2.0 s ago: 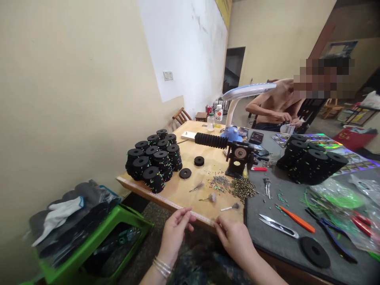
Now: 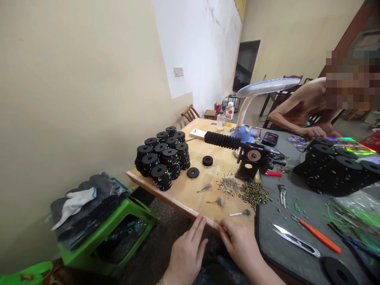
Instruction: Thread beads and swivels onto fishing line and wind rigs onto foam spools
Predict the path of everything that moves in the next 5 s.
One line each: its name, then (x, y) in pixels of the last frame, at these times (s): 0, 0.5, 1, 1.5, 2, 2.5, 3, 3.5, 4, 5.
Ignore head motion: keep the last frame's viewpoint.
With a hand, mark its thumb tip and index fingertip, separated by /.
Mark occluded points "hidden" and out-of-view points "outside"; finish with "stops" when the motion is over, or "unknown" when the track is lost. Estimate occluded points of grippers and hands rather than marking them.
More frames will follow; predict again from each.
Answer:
fishing line rig with beads and swivel: (215, 226) (214, 225) (218, 228) (224, 231) (224, 232) (225, 233) (229, 238) (250, 252) (255, 261) (261, 275)
left hand: (203, 240)/(207, 218) (201, 237)/(204, 216) (202, 238)/(205, 216) (202, 238)/(204, 217) (202, 239)/(205, 217) (203, 240)/(204, 217) (223, 242)/(227, 226) (246, 243)/(240, 253) (250, 253)/(244, 263) (263, 274)/(253, 284)
right hand: (222, 225)/(221, 232) (219, 225)/(219, 231) (227, 226)/(224, 231) (234, 234)/(230, 241) (234, 235)/(231, 241) (234, 235)/(231, 242) (235, 239)/(234, 246) (260, 240)/(244, 248) (262, 269)/(259, 273) (272, 277)/(264, 283)

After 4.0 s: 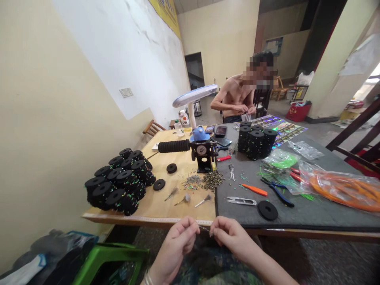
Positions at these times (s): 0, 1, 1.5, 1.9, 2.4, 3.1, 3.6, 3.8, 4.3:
left hand: (196, 224)/(196, 234) (197, 232)/(195, 243) (200, 229)/(198, 241) (194, 225)/(194, 235) (197, 226)/(195, 238) (197, 224)/(195, 234) (194, 223)/(193, 232) (194, 221)/(193, 232) (202, 225)/(200, 236)
right hand: (212, 232)/(212, 236) (222, 234)/(218, 241) (209, 239)/(204, 237) (210, 237)/(209, 245) (210, 236)/(206, 235) (212, 233)/(212, 239) (219, 232)/(218, 238) (219, 231)/(218, 238) (218, 230)/(213, 228)

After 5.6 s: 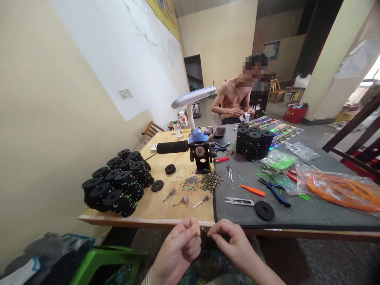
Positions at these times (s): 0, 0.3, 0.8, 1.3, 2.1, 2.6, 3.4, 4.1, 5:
left hand: (197, 225)/(195, 236) (197, 227)/(196, 236) (198, 227)/(197, 237) (198, 226)/(195, 236) (197, 227)/(195, 237) (197, 226)/(194, 237) (195, 225)/(193, 235) (194, 223)/(193, 232) (205, 228)/(202, 238)
right hand: (214, 234)/(210, 240) (214, 236)/(209, 239) (207, 232)/(206, 236) (206, 232)/(207, 237) (209, 236)/(205, 239) (205, 233)/(206, 239) (208, 234)/(204, 240) (205, 232)/(206, 240) (210, 233)/(210, 240)

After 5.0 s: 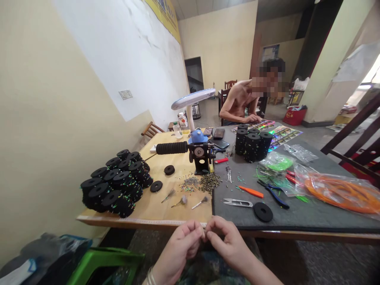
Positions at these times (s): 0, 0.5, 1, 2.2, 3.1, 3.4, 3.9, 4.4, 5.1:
fishing line rig with beads and swivel: (205, 230) (205, 231) (204, 231) (204, 222) (184, 219) (176, 220) (178, 224) (173, 221) (170, 221)
left hand: (203, 228)/(200, 238) (200, 225)/(197, 236) (205, 227)/(201, 238) (190, 224)/(187, 232) (175, 214)/(177, 221) (160, 223)/(163, 226) (173, 244)/(179, 236) (170, 241)/(176, 231) (169, 240)/(172, 225)
right hand: (208, 234)/(208, 240) (210, 235)/(210, 244) (204, 232)/(206, 238) (220, 218)/(220, 224) (193, 219)/(194, 224) (188, 218)/(189, 222) (181, 217)/(182, 221) (177, 218)/(178, 221) (175, 218)/(176, 223)

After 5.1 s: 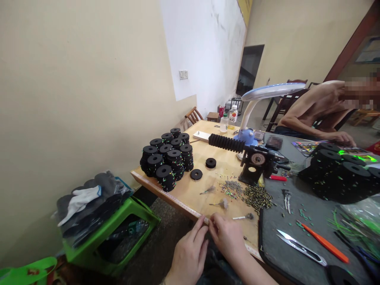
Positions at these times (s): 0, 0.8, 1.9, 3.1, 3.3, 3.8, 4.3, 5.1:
black foam spool: (344, 276) (344, 276) (344, 276) (344, 276) (344, 276) (344, 276) (344, 276) outside
fishing line rig with beads and swivel: (207, 221) (220, 230) (230, 236) (245, 248) (246, 248) (252, 250) (255, 256) hidden
left hand: (204, 241)/(210, 227) (198, 236)/(208, 220) (207, 233)/(210, 219) (242, 248)/(243, 259) (242, 246)/(241, 256) (244, 248)/(241, 259) (250, 272)/(256, 265) outside
right hand: (213, 220)/(212, 225) (236, 239)/(231, 243) (244, 242)/(240, 244) (252, 255)/(251, 259) (254, 255)/(250, 255) (263, 257)/(255, 252) (263, 270)/(245, 242) (345, 283)/(353, 277)

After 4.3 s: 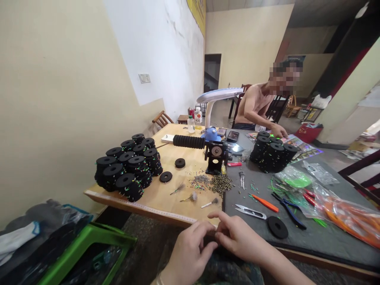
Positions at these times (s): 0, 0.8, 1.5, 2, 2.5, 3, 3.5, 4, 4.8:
black foam spool: (277, 227) (278, 227) (296, 236) (241, 246) (213, 221) (223, 242) (219, 227) (223, 243) (219, 260)
fishing line rig with beads and swivel: (216, 229) hidden hidden (241, 224) (219, 236) (225, 230) (225, 235) (228, 238) (225, 251)
left hand: (212, 243)/(216, 235) (209, 267)/(202, 270) (193, 270)/(198, 272) (224, 271)/(219, 227) (214, 230)/(209, 207) (226, 272)/(225, 225) (223, 238)/(218, 216) (221, 253)/(221, 224) (226, 264)/(226, 249)
right hand: (221, 237)/(207, 221) (276, 225)/(280, 220) (303, 226)/(285, 223) (243, 232)/(232, 234) (224, 237)/(220, 245) (230, 230)/(229, 239) (226, 250)/(230, 263) (226, 239)/(230, 250) (231, 241)/(233, 252)

